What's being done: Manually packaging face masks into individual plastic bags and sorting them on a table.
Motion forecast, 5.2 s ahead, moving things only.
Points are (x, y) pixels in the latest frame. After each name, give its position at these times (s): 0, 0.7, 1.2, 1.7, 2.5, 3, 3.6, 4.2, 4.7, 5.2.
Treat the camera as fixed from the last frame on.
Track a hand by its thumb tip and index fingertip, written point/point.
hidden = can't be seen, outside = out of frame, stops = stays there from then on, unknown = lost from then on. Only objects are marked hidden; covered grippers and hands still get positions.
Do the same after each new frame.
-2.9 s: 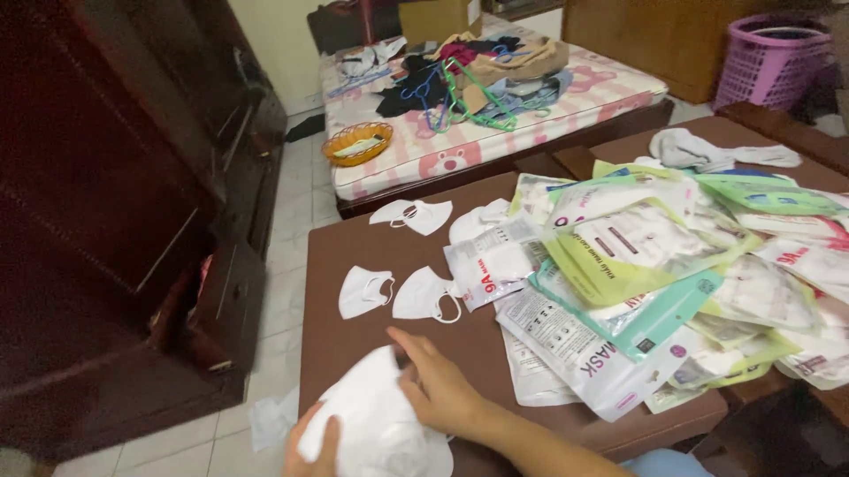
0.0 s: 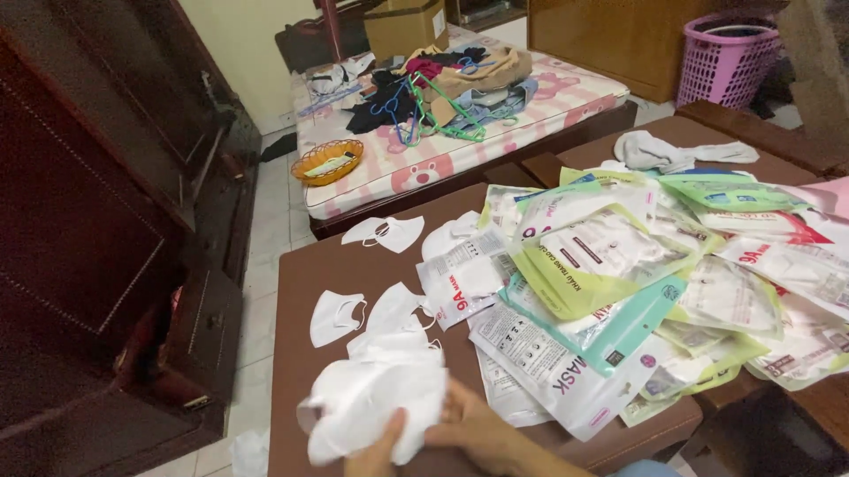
stack of white face masks: (374, 404) (445, 407) (438, 403) (436, 423) (385, 432) (388, 417) (417, 402) (417, 412) (371, 391) (363, 438)
white bag with red 9A MASK print: (464, 276) (464, 276) (442, 245) (258, 331) (316, 410) (322, 428) (336, 418) (342, 413) (351, 397) (348, 466)
left hand: (400, 414)/(365, 399) (451, 349)/(443, 276) (400, 255)/(399, 261) (247, 361)/(257, 347) (350, 441)/(358, 413) (350, 420)/(353, 401) (391, 419)/(380, 397) (388, 422)/(381, 401) (413, 436)/(409, 409) (432, 431)/(425, 409)
right hand: (421, 440)/(415, 380) (457, 420)/(450, 391) (456, 415)/(449, 386) (467, 422)/(464, 391) (413, 430)/(407, 397) (424, 418)/(411, 372) (409, 400)/(423, 371) (400, 404)/(404, 392) (380, 417)/(372, 418) (393, 456)/(375, 433)

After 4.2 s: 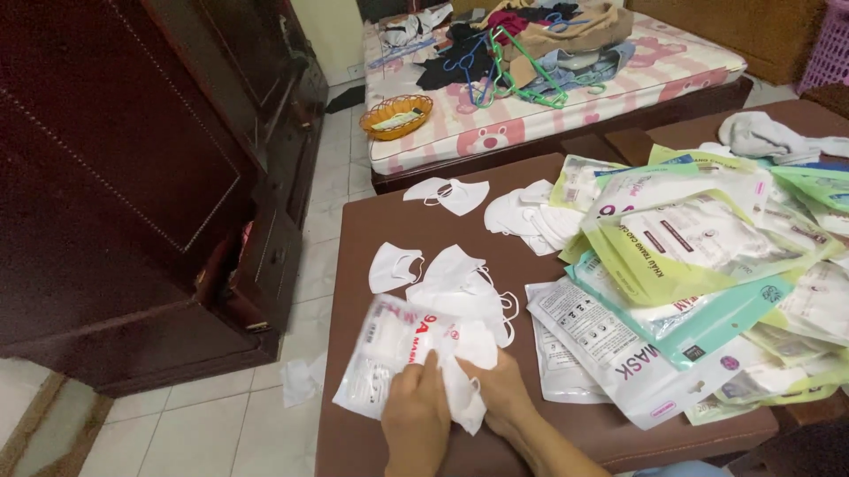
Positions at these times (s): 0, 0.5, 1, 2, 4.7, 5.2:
stack of white face masks: (464, 368) (424, 341) (411, 382) hidden hidden hidden
white bag with red 9A MASK print: (398, 355) (408, 342) (398, 403) (397, 419) hidden (389, 373)
small pile of white face masks: (459, 288) (459, 288) (459, 288) (459, 288) (529, 227) (511, 218)
left hand: (437, 372)/(432, 352) (459, 390)/(458, 364) (479, 389)/(473, 367) (362, 344)/(370, 376) unknown
right hand: (450, 358)/(453, 348) (430, 366)/(423, 366) (437, 404)/(421, 381) (437, 386)/(432, 366) (467, 244)/(468, 239) (400, 362)/(424, 292)

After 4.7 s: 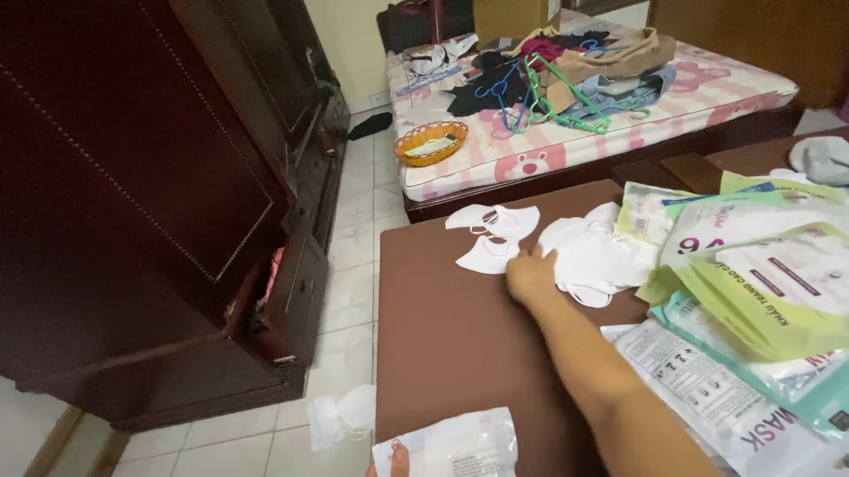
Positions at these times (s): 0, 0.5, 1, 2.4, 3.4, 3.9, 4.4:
white bag with red 9A MASK print: hidden (454, 426) (473, 344) (473, 343) (473, 343) (476, 342) (455, 340)
white bag with red 9A MASK print: (699, 438) (699, 438) (699, 438) (699, 438) (699, 438) (699, 438) (748, 362)
teal mask bag: (763, 371) (763, 371) (763, 371) (679, 347) (522, 471) outside outside
small lime-green mask bag: hidden hidden hidden (647, 279) (604, 302) (596, 330) (570, 316)
right hand: (516, 275)/(516, 270) (474, 416)/(490, 332) (484, 325)/(517, 275) (701, 305)/(732, 259) (602, 284)/(630, 248) (607, 312)/(637, 312) (604, 322)/(616, 318)

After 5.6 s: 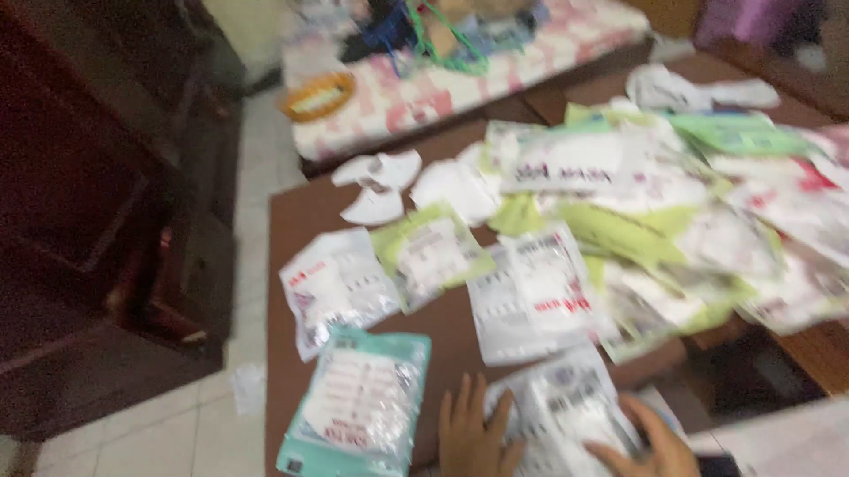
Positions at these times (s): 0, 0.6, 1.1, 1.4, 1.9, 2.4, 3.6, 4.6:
white bag with red 9A MASK print: (533, 294) (533, 294) (533, 294) (533, 294) (533, 294) (533, 294) (538, 294) (421, 319)
white bag with purple 9A MASK print: (570, 421) (554, 447) (408, 352) (447, 366) (420, 390) (470, 378) stops
teal mask bag: (361, 401) (361, 401) (361, 401) (361, 401) (328, 424) outside (286, 456) (286, 456)
left hand: (520, 447)/(510, 394) (495, 426)/(499, 387) (412, 363)/(425, 351) unknown
right hand: (592, 449)/(620, 399) (570, 384)/(580, 398) (529, 333)/(537, 297) (488, 343)/(522, 286) (488, 387)/(499, 326) (531, 343)/(521, 295) (540, 291)/(539, 271) (409, 248)/(396, 224)

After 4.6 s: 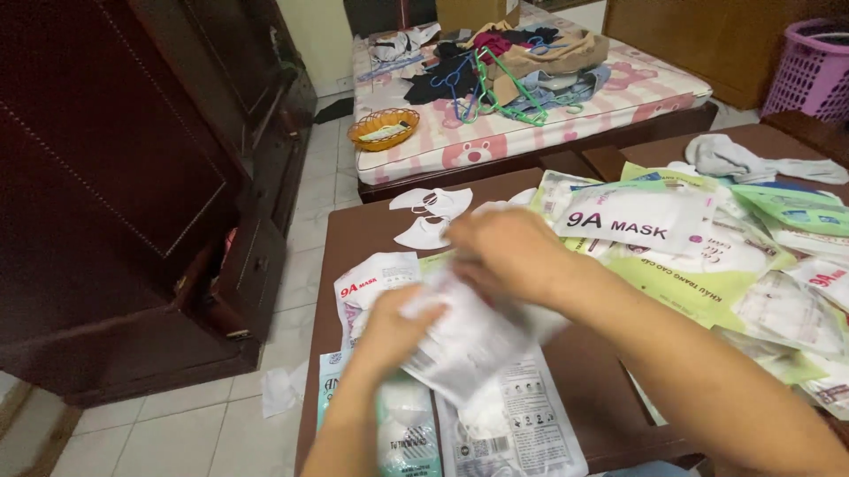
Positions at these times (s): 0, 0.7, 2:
white bag with red 9A MASK print: (471, 331) (390, 299) (381, 305)
white pouch with purple 9A MASK print: (634, 220) (624, 215) (531, 263)
left hand: (452, 308)/(434, 288) (371, 295)/(340, 272) (512, 264)/(505, 256)
right hand: (462, 270)/(452, 247) (638, 226)/(672, 197) (528, 207)/(519, 198)

